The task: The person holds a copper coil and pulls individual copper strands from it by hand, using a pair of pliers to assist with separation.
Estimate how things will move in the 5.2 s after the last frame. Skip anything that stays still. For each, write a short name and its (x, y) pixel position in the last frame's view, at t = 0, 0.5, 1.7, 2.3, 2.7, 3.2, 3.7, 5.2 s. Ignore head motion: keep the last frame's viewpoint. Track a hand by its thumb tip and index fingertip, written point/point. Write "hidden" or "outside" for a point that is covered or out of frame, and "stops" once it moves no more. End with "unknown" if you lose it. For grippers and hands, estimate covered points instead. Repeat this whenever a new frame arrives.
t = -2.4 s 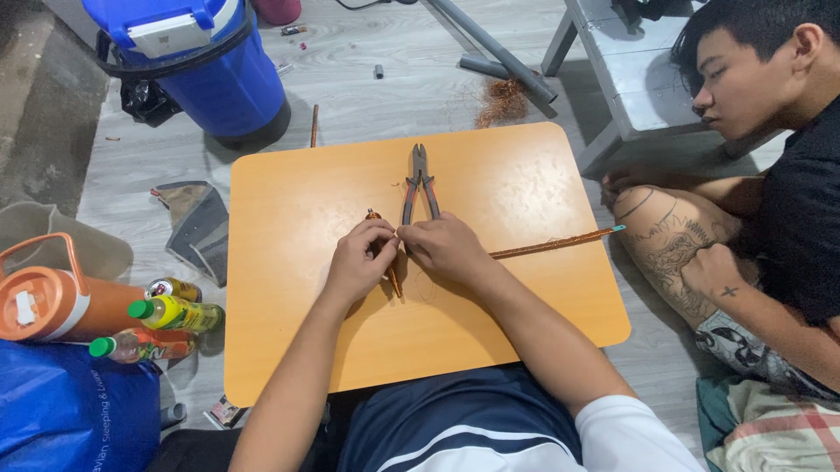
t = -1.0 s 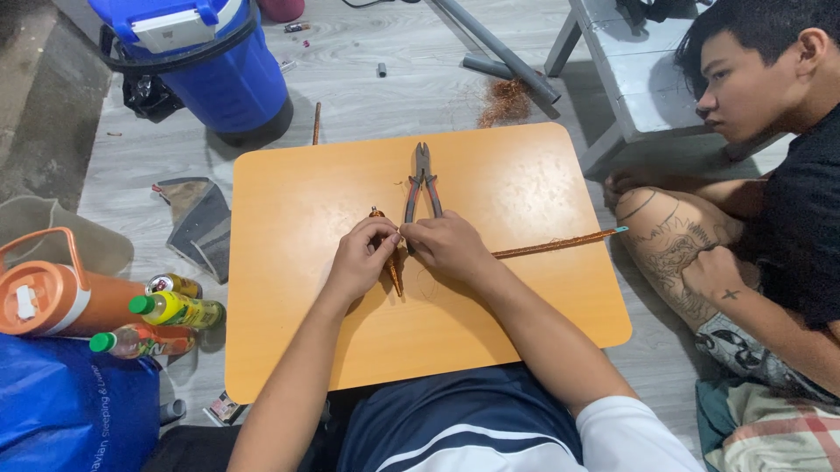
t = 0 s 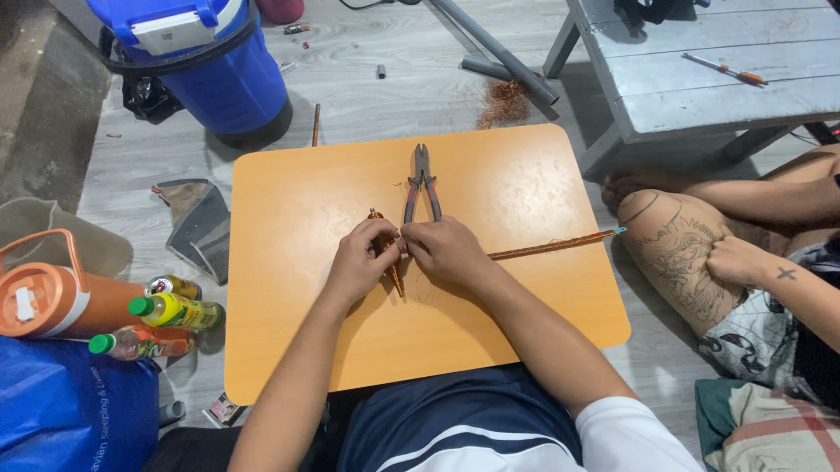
right hand: (407, 241)/(405, 243) (410, 241)/(409, 242) (412, 240)/(402, 236) (417, 240)/(404, 231) (412, 244)/(395, 234) (411, 242)/(395, 233) (410, 241)/(400, 241) (402, 245)/(385, 236)

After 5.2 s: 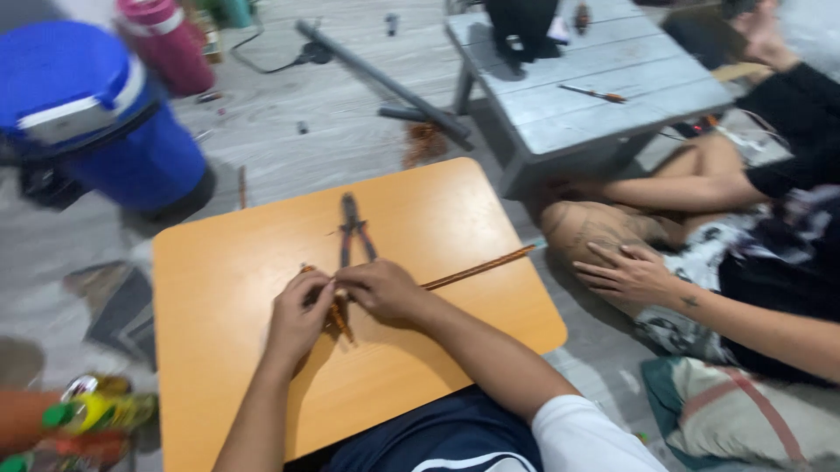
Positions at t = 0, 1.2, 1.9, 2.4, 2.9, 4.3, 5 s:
tapered copper wire coil: (328, 303) (329, 302) (329, 302) (329, 298) (328, 295) (325, 294) (330, 272)
left hand: (334, 285)/(335, 286) (335, 284)/(340, 282) (345, 299)/(333, 287) (347, 295)/(332, 288) (344, 297)/(333, 287) (340, 296)/(333, 282) (337, 288)/(318, 251)

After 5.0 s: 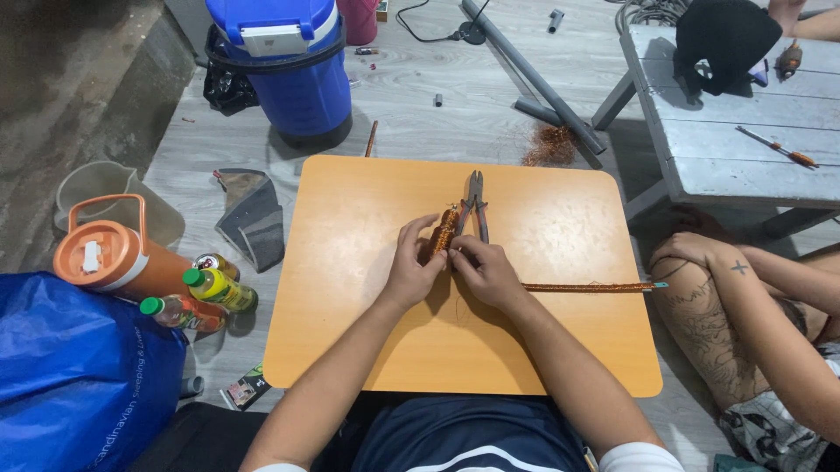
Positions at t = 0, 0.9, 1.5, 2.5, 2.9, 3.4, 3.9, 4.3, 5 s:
tapered copper wire coil: (441, 240) (440, 240) (432, 238) (424, 239) (422, 237) (423, 240) stops
long copper-wrapped stick with teal tip: (585, 287) (585, 287) (578, 286) (581, 281) (584, 276) (581, 275) (582, 274) (573, 270) (573, 269)
left hand: (443, 257)/(437, 217) (439, 239)/(438, 221) (436, 235)/(432, 227) (421, 220)/(434, 228) (429, 227)/(436, 227) (424, 221)/(433, 232) (434, 232)/(437, 228) (421, 221)/(428, 233) (420, 222)/(428, 223)

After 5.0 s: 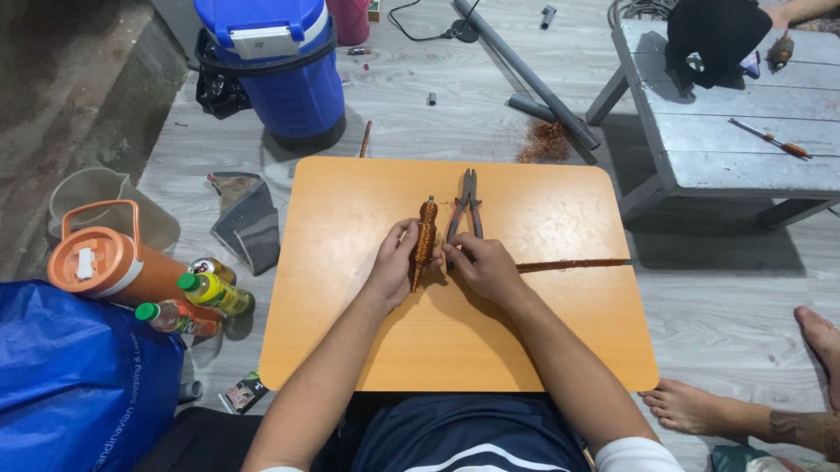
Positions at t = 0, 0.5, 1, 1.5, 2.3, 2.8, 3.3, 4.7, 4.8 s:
tapered copper wire coil: (424, 241) (418, 245) (420, 241) (418, 240) (405, 237) (402, 236) (400, 238) (411, 237) (416, 241)
long copper-wrapped stick with teal tip: (568, 265) (560, 260) (556, 261) (555, 273) (563, 288) (568, 282) (565, 272) (558, 259) (563, 259)
left hand: (415, 222)/(423, 222) (433, 235)/(422, 236) (428, 228)/(428, 225) (413, 220)/(427, 225) (427, 234)/(422, 220) (424, 235)/(417, 220) (422, 237)/(413, 221) (431, 241)/(427, 222) (438, 246)/(433, 226)

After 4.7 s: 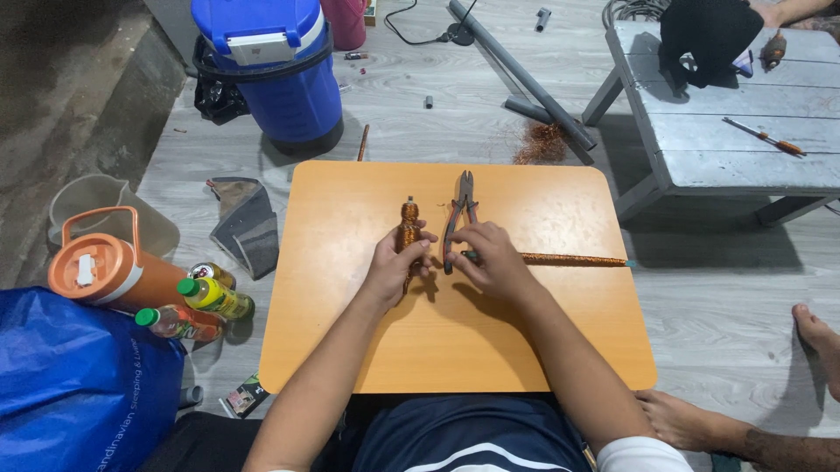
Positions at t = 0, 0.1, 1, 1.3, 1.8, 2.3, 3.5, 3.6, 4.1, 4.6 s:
right hand: (448, 254)/(447, 242) (439, 264)/(436, 254) (461, 247)/(456, 243) (461, 249)/(457, 244) (445, 261)/(440, 262) (456, 251)/(459, 234) (440, 266)/(440, 257) (440, 267)/(438, 260) (452, 257)/(450, 248) (461, 248)/(460, 246)

